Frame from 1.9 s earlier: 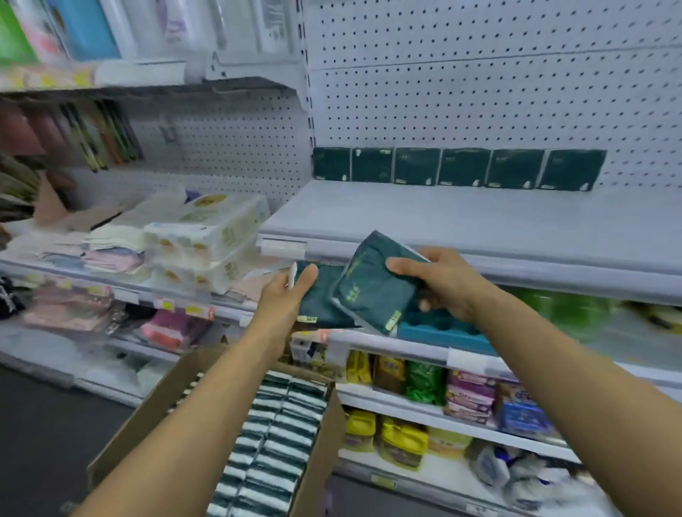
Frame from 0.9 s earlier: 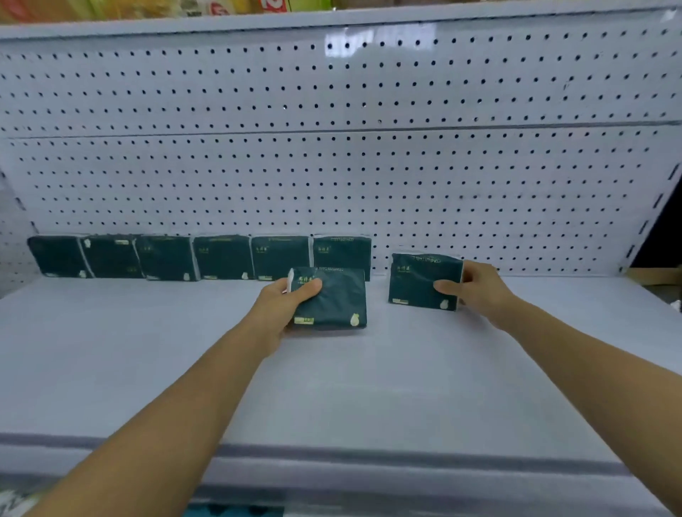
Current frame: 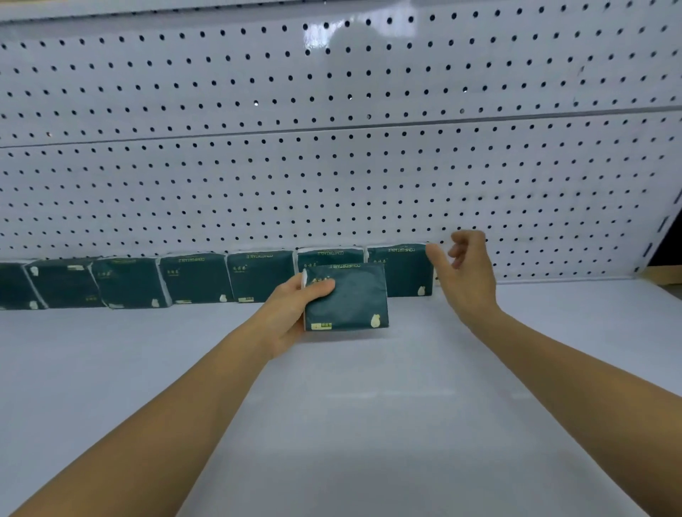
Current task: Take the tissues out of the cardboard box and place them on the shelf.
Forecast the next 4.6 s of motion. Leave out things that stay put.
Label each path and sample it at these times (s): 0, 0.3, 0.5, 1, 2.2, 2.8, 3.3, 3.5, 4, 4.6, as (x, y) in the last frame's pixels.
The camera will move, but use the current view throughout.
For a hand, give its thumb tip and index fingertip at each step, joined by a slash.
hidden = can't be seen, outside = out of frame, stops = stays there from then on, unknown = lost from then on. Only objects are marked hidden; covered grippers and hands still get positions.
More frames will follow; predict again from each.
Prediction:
dark green tissue pack: (345, 297) (399, 288) (467, 294) (471, 269) (494, 335) hidden hidden hidden hidden hidden
left hand: (334, 283)/(336, 276) (380, 266)/(368, 266) (401, 269)/(378, 228) (384, 299)/(395, 245) outside/(157, 427) unknown
right hand: (426, 246)/(447, 240) (418, 295)/(417, 280) (485, 299)/(481, 280) (488, 271)/(501, 258) (296, 474)/(298, 393) outside outside outside outside outside

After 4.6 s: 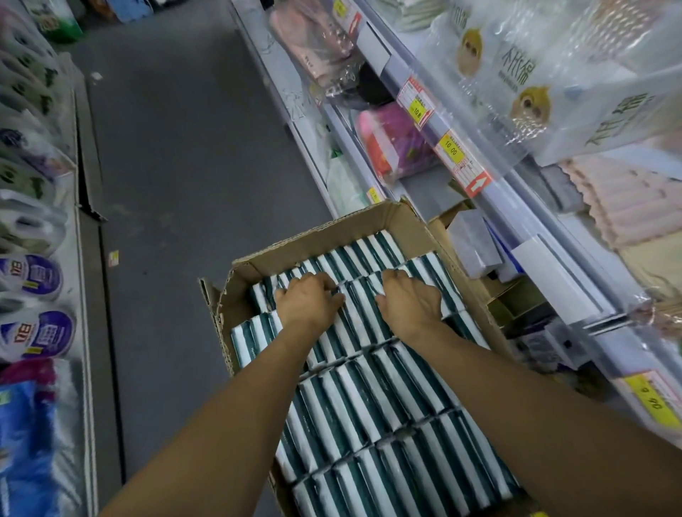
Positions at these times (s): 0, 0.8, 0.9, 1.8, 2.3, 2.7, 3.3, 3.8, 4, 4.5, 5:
dark green tissue pack: hidden (403, 298) (408, 302) (404, 355) (477, 384) hidden hidden hidden hidden hidden hidden
dark green tissue pack: hidden (337, 320) (337, 324) (306, 394) outside hidden hidden hidden hidden hidden hidden
dark green tissue pack: hidden (372, 304) (374, 309) (354, 332) (359, 338) (364, 344) stops
left hand: (339, 289)/(332, 285) (338, 276)/(341, 283) (335, 282)/(332, 293) (298, 373)/(287, 327) (293, 432)/(314, 442) unknown
right hand: (384, 290)/(390, 282) (413, 279)/(420, 289) (419, 282)/(428, 291) (386, 357)/(409, 339) (503, 491)/(501, 405) unknown

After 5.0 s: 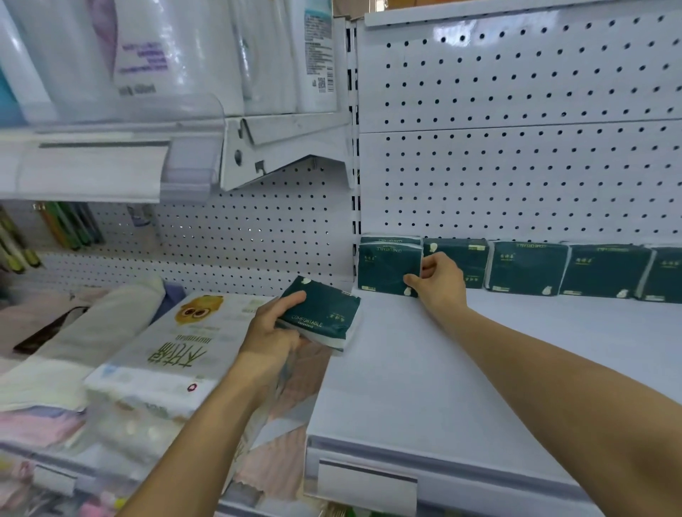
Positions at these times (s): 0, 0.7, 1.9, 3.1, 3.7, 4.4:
dark green tissue pack: (319, 312) (434, 294) (454, 270) stops
left hand: (295, 347)/(308, 295) (390, 279)/(369, 224) (399, 274)/(357, 237) outside outside outside
right hand: (406, 276)/(423, 268) (438, 290)/(445, 280) (472, 273)/(491, 250) outside outside outside

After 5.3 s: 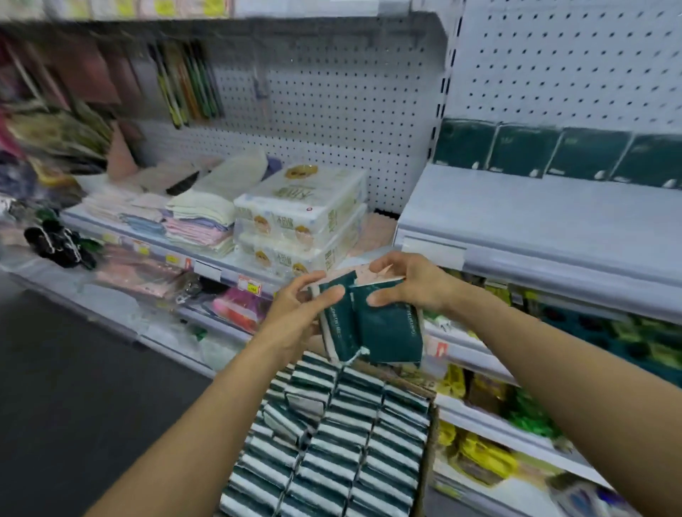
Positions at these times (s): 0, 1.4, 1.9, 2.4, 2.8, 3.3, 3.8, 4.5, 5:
dark green tissue pack: (388, 322) (609, 174) (592, 167) (592, 156) stops
dark green tissue pack: (339, 318) (493, 177) (515, 170) (533, 162) (606, 170) outside (664, 170) stops
left hand: (340, 292)/(330, 275) (480, 164)/(477, 153) (507, 158)/(494, 152) (521, 156)/(515, 146) (626, 142)/(607, 112) (592, 167)/(611, 115) (582, 167)/(607, 120) (613, 160)/(618, 110) (458, 277)/(458, 236)
right hand: (368, 304)/(370, 276) (634, 184)/(648, 190) (616, 171)/(632, 167) (630, 145)/(633, 156) (623, 161)/(623, 134) outside outside outside (526, 291)/(533, 263)

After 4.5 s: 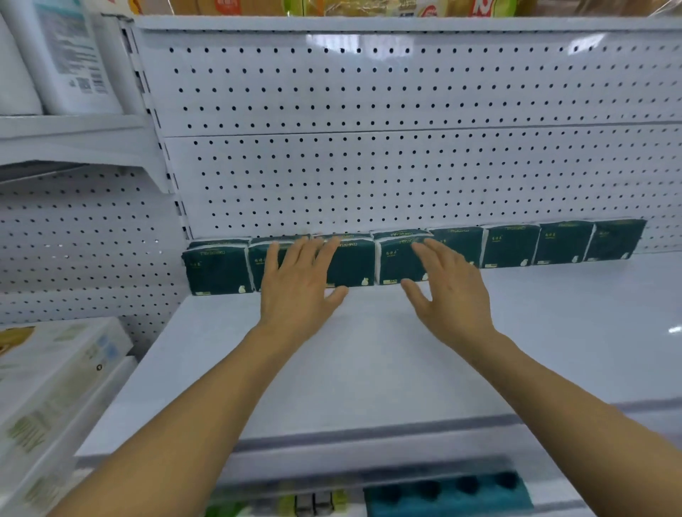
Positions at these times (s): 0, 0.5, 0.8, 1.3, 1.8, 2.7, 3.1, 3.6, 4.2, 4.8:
dark green tissue pack: hidden hidden hidden outside outside outside outside (408, 333) (458, 303) (472, 260)
dark green tissue pack: hidden hidden hidden outside outside outside outside (317, 362) (413, 282) (412, 275)
left hand: (346, 281)/(332, 230) outside outside outside outside outside outside (342, 337)/(332, 328) (428, 290)/(416, 278) (401, 279)/(383, 248)
right hand: (406, 280)/(418, 247) outside outside outside outside outside outside (408, 374)/(389, 334) (478, 308)/(471, 293) (489, 263)/(501, 252)

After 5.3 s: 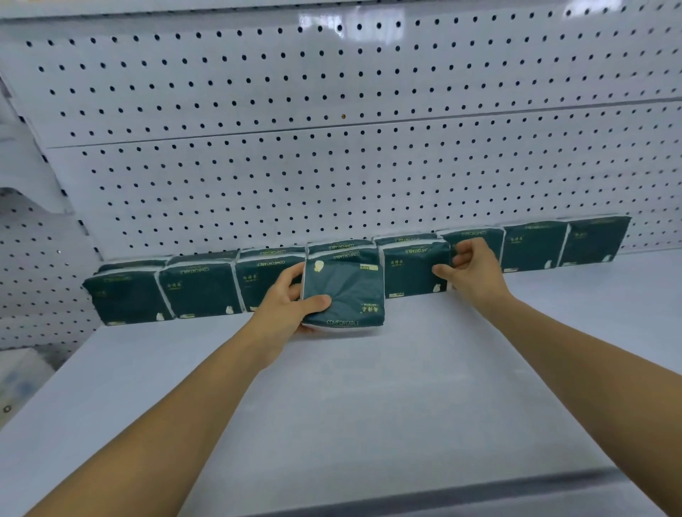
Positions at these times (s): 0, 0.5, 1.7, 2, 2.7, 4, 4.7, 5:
dark green tissue pack: (344, 292) (462, 303) (484, 259) (485, 261) (485, 261) hidden hidden hidden
left hand: (332, 300)/(316, 265) (419, 256)/(411, 243) (414, 277)/(416, 225) (435, 275)/(422, 216) outside/(214, 461) outside outside outside
right hand: (434, 265)/(457, 251) (457, 283)/(459, 266) (500, 264)/(508, 263) (517, 255)/(529, 239) outside/(340, 423) outside outside outside

